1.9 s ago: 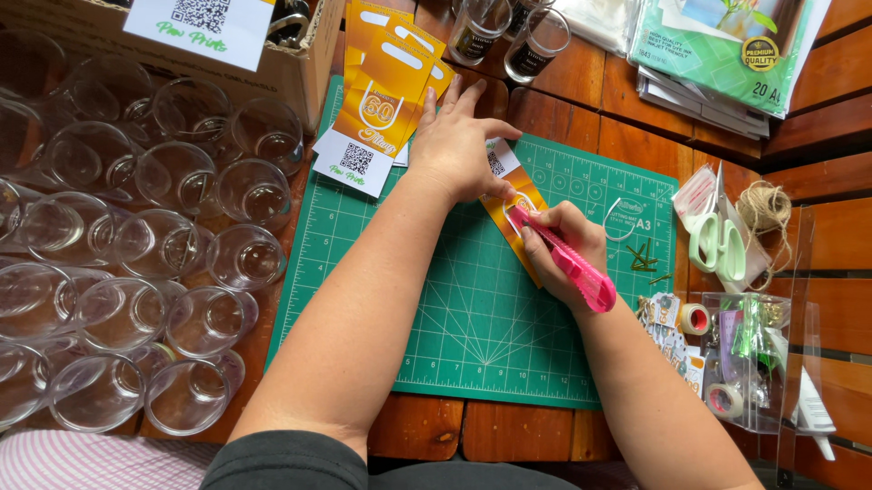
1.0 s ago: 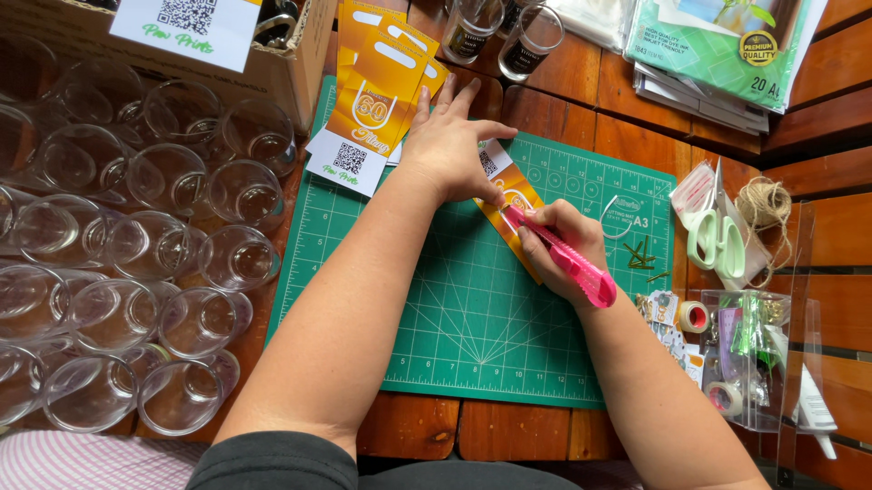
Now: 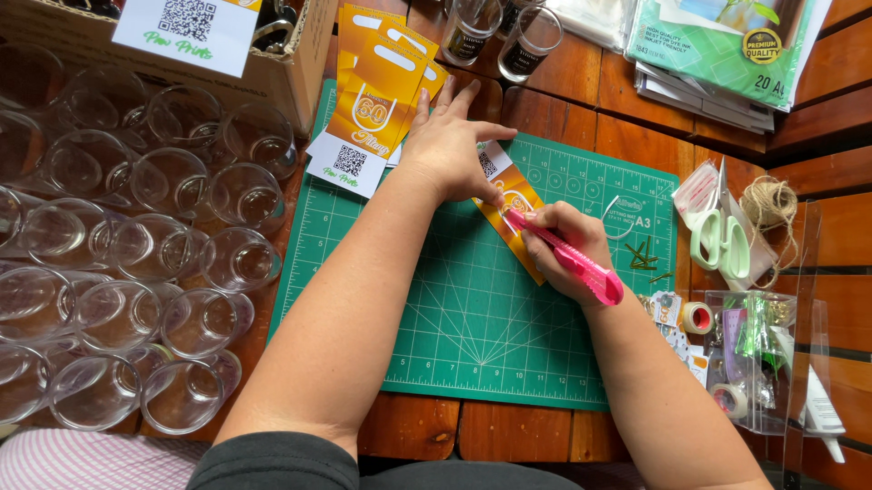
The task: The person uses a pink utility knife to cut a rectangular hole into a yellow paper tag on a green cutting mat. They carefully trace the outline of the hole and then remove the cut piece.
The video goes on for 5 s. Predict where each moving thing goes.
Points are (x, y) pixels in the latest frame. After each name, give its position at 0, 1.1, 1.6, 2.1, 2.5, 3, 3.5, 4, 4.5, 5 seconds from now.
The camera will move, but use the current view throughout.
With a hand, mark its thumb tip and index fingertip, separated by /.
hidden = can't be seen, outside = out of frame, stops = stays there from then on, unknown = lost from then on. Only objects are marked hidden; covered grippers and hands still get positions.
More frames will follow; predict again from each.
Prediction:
pink utility knife: (568, 257) (571, 261) (602, 235) (579, 245) (564, 249) (561, 249) (561, 248) (561, 250) stops
left hand: (500, 206)/(515, 134) (499, 207)/(516, 134) (502, 205)/(517, 135) (510, 190)/(511, 172) (512, 197)/(511, 168) stops
right hand: (524, 236)/(538, 234) (527, 240)/(538, 235) (556, 219)/(565, 209) (541, 213)/(552, 201) (523, 222)/(532, 217) (520, 222)/(528, 216) (520, 222)/(528, 216) (520, 223)/(529, 217) (517, 224)/(526, 219) (517, 226)/(527, 224)

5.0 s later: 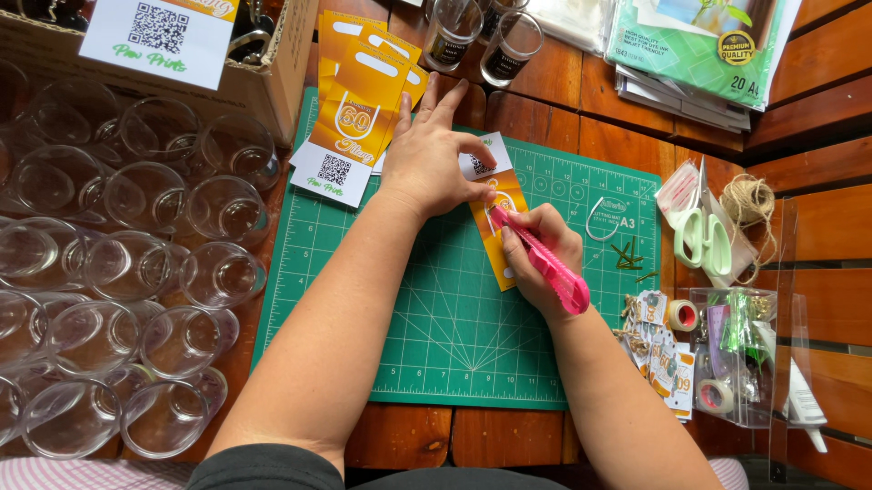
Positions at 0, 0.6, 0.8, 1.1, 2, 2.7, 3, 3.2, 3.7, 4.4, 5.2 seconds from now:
pink utility knife: (542, 257) (546, 258) (545, 258) (544, 257) (544, 258) (541, 264) (541, 265) (541, 265) (541, 268) (543, 272) (547, 276)
right hand: (503, 230)/(513, 228) (507, 231)/(515, 228) (506, 231)/(515, 227) (504, 232)/(513, 229) (504, 232)/(513, 228) (504, 234)/(516, 234) (504, 234)/(516, 235) (505, 235)/(516, 235) (505, 240)/(518, 238) (507, 243)/(519, 242) (509, 249)/(522, 247)

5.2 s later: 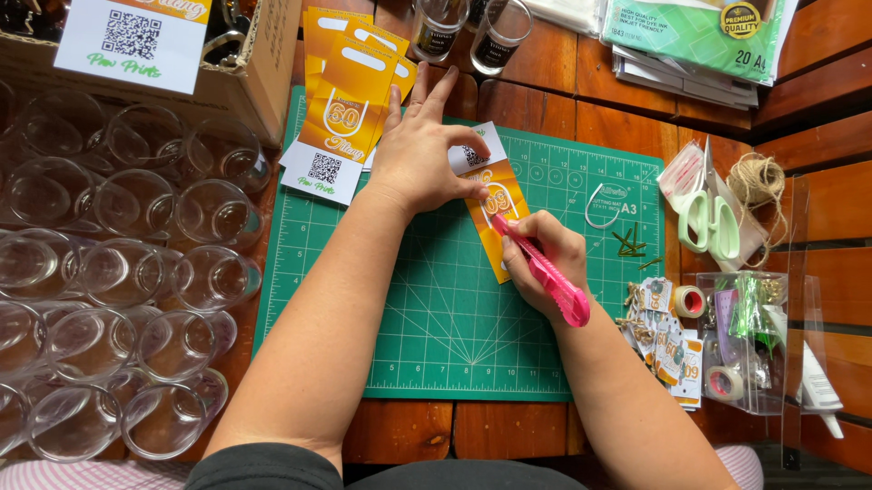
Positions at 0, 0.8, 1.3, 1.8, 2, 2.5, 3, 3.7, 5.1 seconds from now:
pink utility knife: (544, 268) (546, 272) (546, 273) (560, 268) (611, 242) (638, 239) (616, 232) (584, 250) (566, 265)
left hand: (488, 198)/(486, 163) (489, 196)/(486, 163) (487, 197)/(486, 162) (488, 197)/(488, 162) (493, 189)/(488, 160) (478, 250)/(512, 185) (493, 245)/(495, 211) (497, 230)/(500, 208) (494, 232)/(506, 223)
right hand: (504, 242)/(517, 240) (508, 246)/(520, 244) (508, 247)/(520, 246) (521, 241)/(527, 238) (575, 219)/(581, 199) (615, 204)/(621, 192) (589, 196)/(594, 183) (542, 222)/(547, 209) (527, 234)/(533, 226)

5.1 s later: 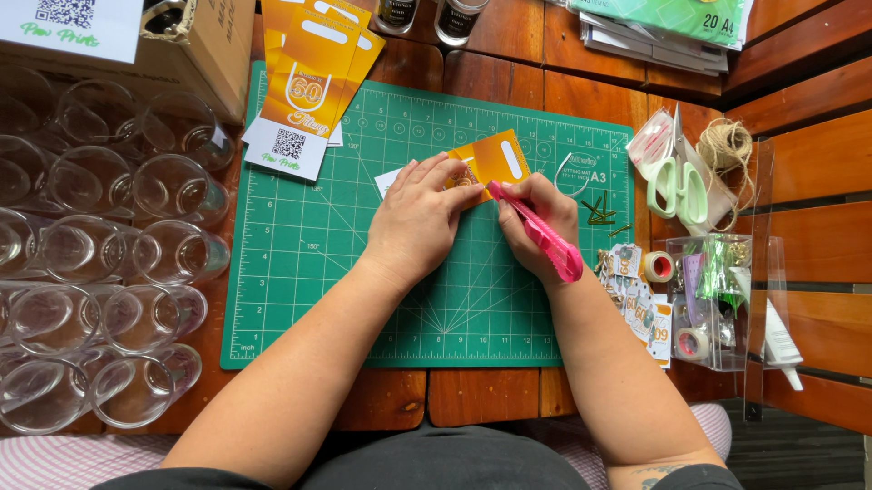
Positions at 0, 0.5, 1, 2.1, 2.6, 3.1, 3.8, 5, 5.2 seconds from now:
pink utility knife: (538, 231) (576, 201) (531, 184) (523, 195) (582, 166) (577, 184) (537, 205) (549, 201) (595, 187)
yellow paper tag with QR code: (455, 174) (455, 175) (454, 173) (454, 172) (455, 178) (469, 190) (453, 154) (460, 169) (452, 158)
white U-shaped paper cutout: hidden hidden hidden hidden hidden hidden hidden (496, 160) (518, 170)
left hand: (467, 202)/(480, 193) (468, 205)/(480, 187) (466, 201)/(474, 180) (466, 203)/(476, 181) (462, 207)/(441, 156) (473, 213)/(451, 162) (461, 154)/(457, 156) (445, 150)/(443, 109) (426, 142)/(433, 106)
right hand: (500, 202)/(505, 194) (535, 172)/(538, 161) (494, 158)/(495, 149) (490, 168)/(494, 166) (558, 138)/(549, 117) (577, 143)/(574, 119) (492, 166)/(524, 168) (487, 184)/(525, 170) (545, 157)/(575, 152)

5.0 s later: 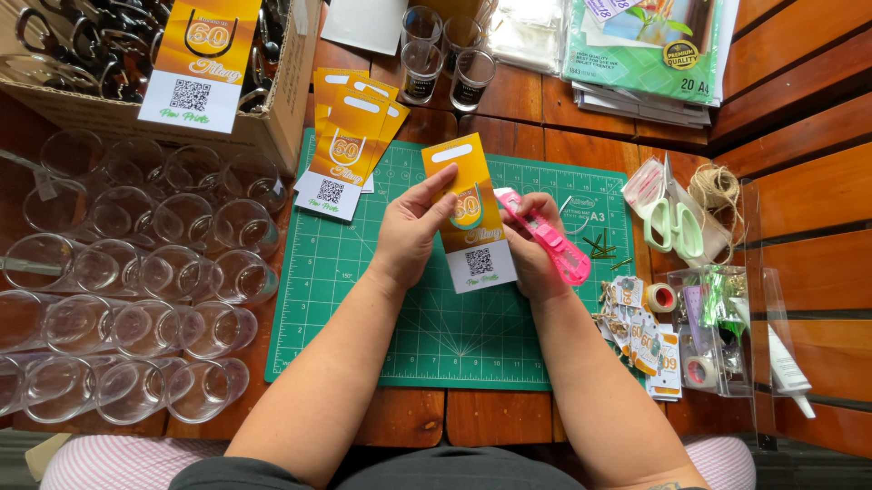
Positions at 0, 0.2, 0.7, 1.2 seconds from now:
pink utility knife: (545, 237) (586, 226) (600, 278) (555, 301)
yellow paper tag with QR code: (469, 212) (462, 204) (463, 210) (408, 83)
white U-shaped paper cutout: (499, 204) (519, 213) (555, 216) (555, 216)
left hand: (456, 197)/(454, 164) (440, 191)/(446, 162) (434, 194)/(434, 155) (351, 62)/outside
right hand: (491, 224)/(523, 212) (541, 201)/(566, 197) (583, 235)/(596, 246) (536, 267)/(549, 274)

